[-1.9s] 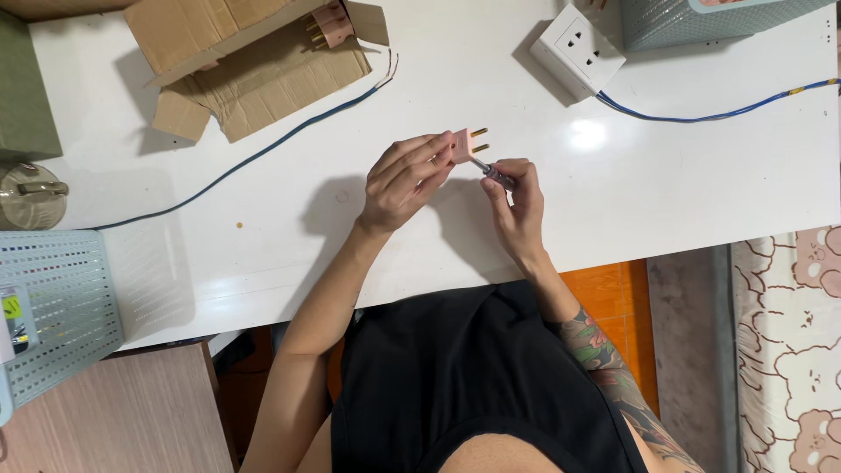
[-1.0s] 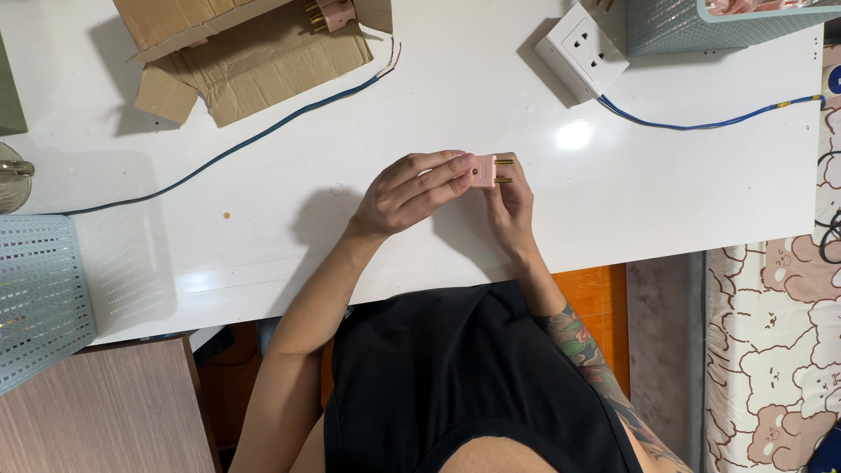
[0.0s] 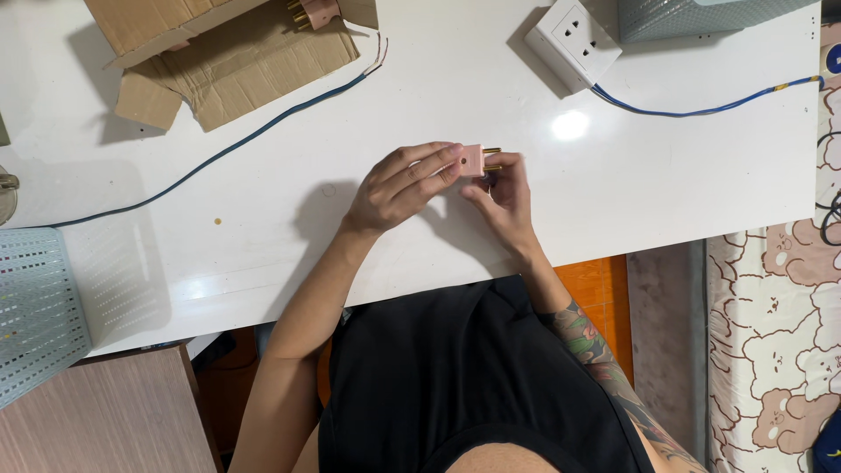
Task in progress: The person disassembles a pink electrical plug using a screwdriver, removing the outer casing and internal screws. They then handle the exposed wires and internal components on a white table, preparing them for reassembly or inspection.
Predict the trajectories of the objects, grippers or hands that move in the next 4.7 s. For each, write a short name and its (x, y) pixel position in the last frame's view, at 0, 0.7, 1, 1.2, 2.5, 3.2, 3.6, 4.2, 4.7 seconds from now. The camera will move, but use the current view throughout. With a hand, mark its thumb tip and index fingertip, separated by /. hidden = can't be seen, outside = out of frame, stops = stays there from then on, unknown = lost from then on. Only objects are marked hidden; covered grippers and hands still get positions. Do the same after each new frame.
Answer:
pink two-pin plug: (470, 160) (471, 156) (473, 157) (471, 155) (429, 96) (458, 129) (455, 125) (459, 121) (459, 109)
clear-handled tester screwdriver: (490, 179) (485, 171) (483, 173) (478, 173) (483, 71) stops
left hand: (456, 164)/(463, 165) (456, 159)/(463, 162) (458, 162)/(464, 163) (454, 163)/(462, 161) (420, 113)/(416, 99) (447, 142)/(450, 125) (449, 136)/(441, 105) (451, 130)/(449, 102) (433, 119)/(421, 90)
right hand: (463, 187)/(486, 162) (473, 174)/(479, 165) (484, 175)/(474, 173) (484, 173)/(471, 176) (490, 86)/(491, 61) (459, 147)/(458, 117) (458, 137)/(458, 105) (464, 127)/(463, 95) (470, 117)/(474, 89)

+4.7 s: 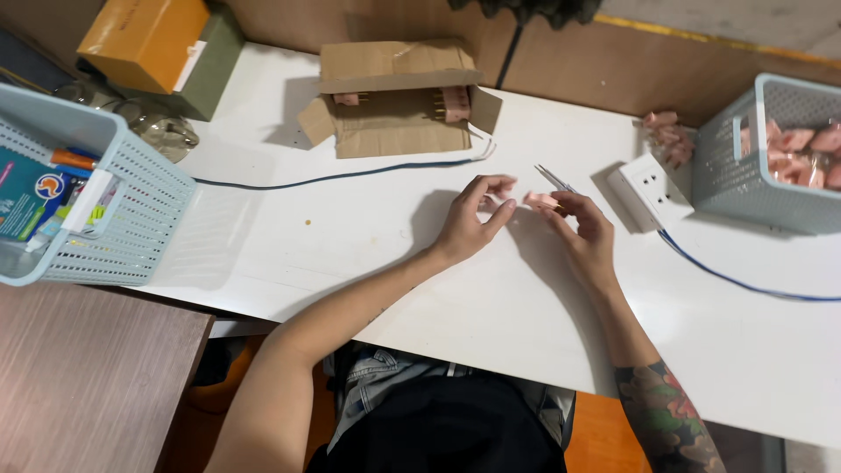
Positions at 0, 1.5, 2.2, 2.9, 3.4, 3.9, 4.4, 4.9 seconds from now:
pink two-pin plug: (539, 201) (347, 105) stops
left hand: (514, 204)/(511, 180) (478, 236)/(485, 222) (478, 236)/(486, 212) (586, 291)/(596, 249) (553, 273)/(532, 262) (554, 262)/(544, 256) stops
right hand: (545, 214)/(555, 194) (354, 105)/(375, 96) (408, 164)/(408, 144) (585, 249)/(541, 217) (600, 261)/(560, 231) (583, 267)/(544, 240) (564, 267)/(526, 241) (564, 271)/(528, 243)

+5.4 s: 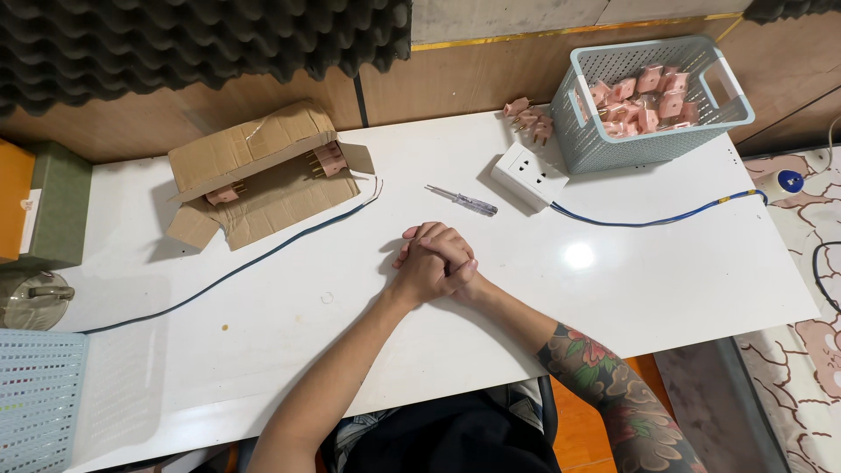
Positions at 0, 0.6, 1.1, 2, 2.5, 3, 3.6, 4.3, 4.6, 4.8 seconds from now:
pink two-pin plug: (543, 129) (543, 129) (543, 129) (543, 129) (543, 129) (543, 129) (544, 123) (546, 115) (473, 190) (440, 219)
left hand: (475, 266)/(465, 263) (476, 262)/(466, 261) (475, 262)/(465, 261) (476, 260)/(466, 260) (477, 261)/(465, 261) (465, 253)/(470, 245) (394, 230)/(406, 224) (410, 235)/(417, 223) (410, 224)/(405, 204) (419, 232)/(411, 202)
right hand: (493, 278)/(456, 260) (489, 289)/(454, 270) (490, 289)/(456, 270) (490, 293)/(459, 275) (440, 232)/(411, 215) (438, 234)/(413, 218) (519, 109)/(527, 113) (536, 115)/(547, 109) (463, 199)/(467, 183) (438, 233)/(444, 207)

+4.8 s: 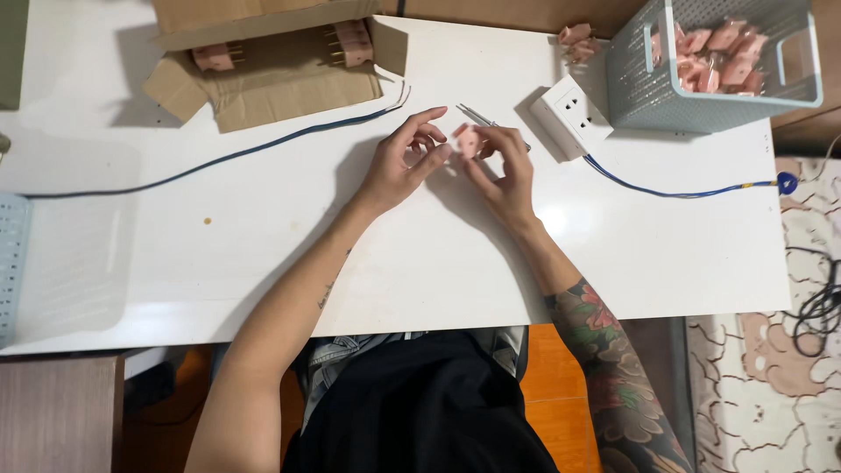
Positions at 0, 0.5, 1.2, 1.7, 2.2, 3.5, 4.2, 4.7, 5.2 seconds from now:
pink two-pin plug: (468, 141) (457, 147) (451, 147) (431, 136) (446, 146) (449, 147) (450, 147) (457, 142) (457, 154)
left hand: (447, 149)/(443, 112) (454, 159)/(447, 134) (451, 170)/(427, 152) (445, 154)/(438, 130) (442, 152)/(446, 109) (444, 161)/(447, 143) (448, 153)/(443, 113) (457, 155)/(456, 132) (465, 182)/(446, 148)
right hand: (463, 156)/(479, 126) (458, 165)/(471, 126) (456, 160)/(460, 131) (455, 171)/(445, 148) (454, 164)/(455, 138) (457, 155)/(457, 138) (449, 171)/(453, 166) (460, 154)/(458, 147) (466, 157)/(459, 162)

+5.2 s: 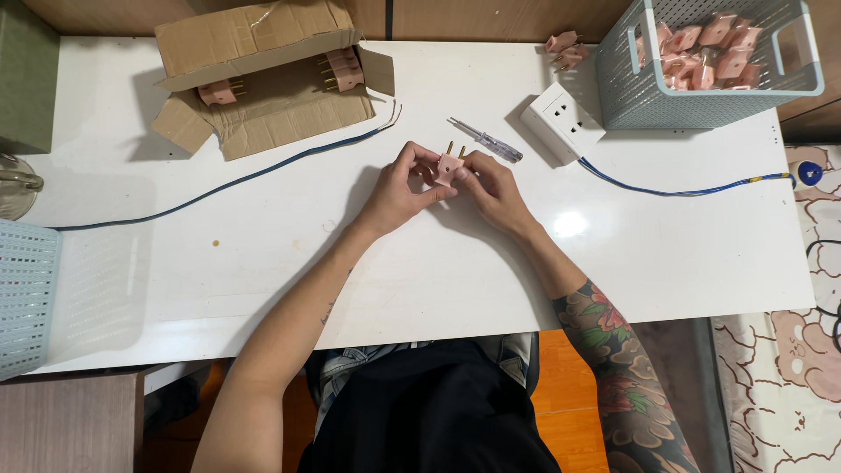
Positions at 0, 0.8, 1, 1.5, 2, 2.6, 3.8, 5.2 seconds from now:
pink two-pin plug: (448, 168) (456, 169) (457, 166) (450, 162) (436, 161) (414, 151) (413, 152) (368, 131)
left hand: (456, 195)/(437, 163) (448, 176)/(445, 166) (447, 174)/(447, 168) (440, 166)/(445, 153) (441, 173)/(436, 149) (433, 162)/(412, 135) (430, 159)/(406, 146) (356, 120)/(373, 133)
right hand: (457, 170)/(452, 176) (456, 175)/(457, 166) (462, 168)/(457, 159) (458, 175)/(451, 178) (459, 174)/(441, 177) (452, 181)/(465, 127) (459, 166)/(487, 114) (567, 124)/(503, 119)

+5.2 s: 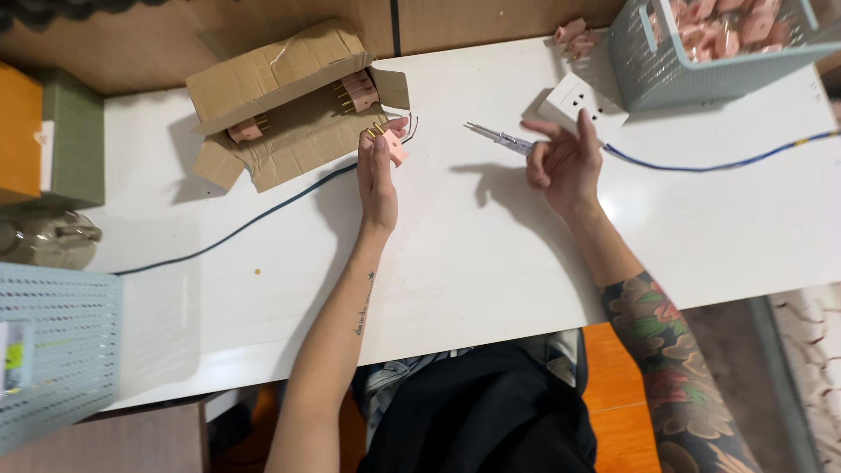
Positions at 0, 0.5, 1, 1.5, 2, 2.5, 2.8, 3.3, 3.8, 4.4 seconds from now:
pink two-pin plug: (392, 147) (401, 154) (431, 158) (426, 160) (434, 162) (437, 160) (438, 161) stops
left hand: (379, 139)/(395, 149) (396, 143)/(405, 155) (446, 167)/(433, 156) (443, 169)/(427, 157) (451, 169)/(434, 154) (452, 169)/(436, 154) (455, 169)/(440, 155) (455, 171)/(440, 156) (455, 171)/(441, 158) (457, 172)/(444, 165)
right hand: (589, 114)/(521, 117) (539, 141)/(480, 166) (522, 151)/(470, 166) (511, 169)/(514, 127) (489, 181)/(491, 138) (500, 169)/(499, 134) (474, 194)/(480, 134) (486, 185)/(499, 127) (489, 173)/(516, 114) (488, 168)/(551, 96)

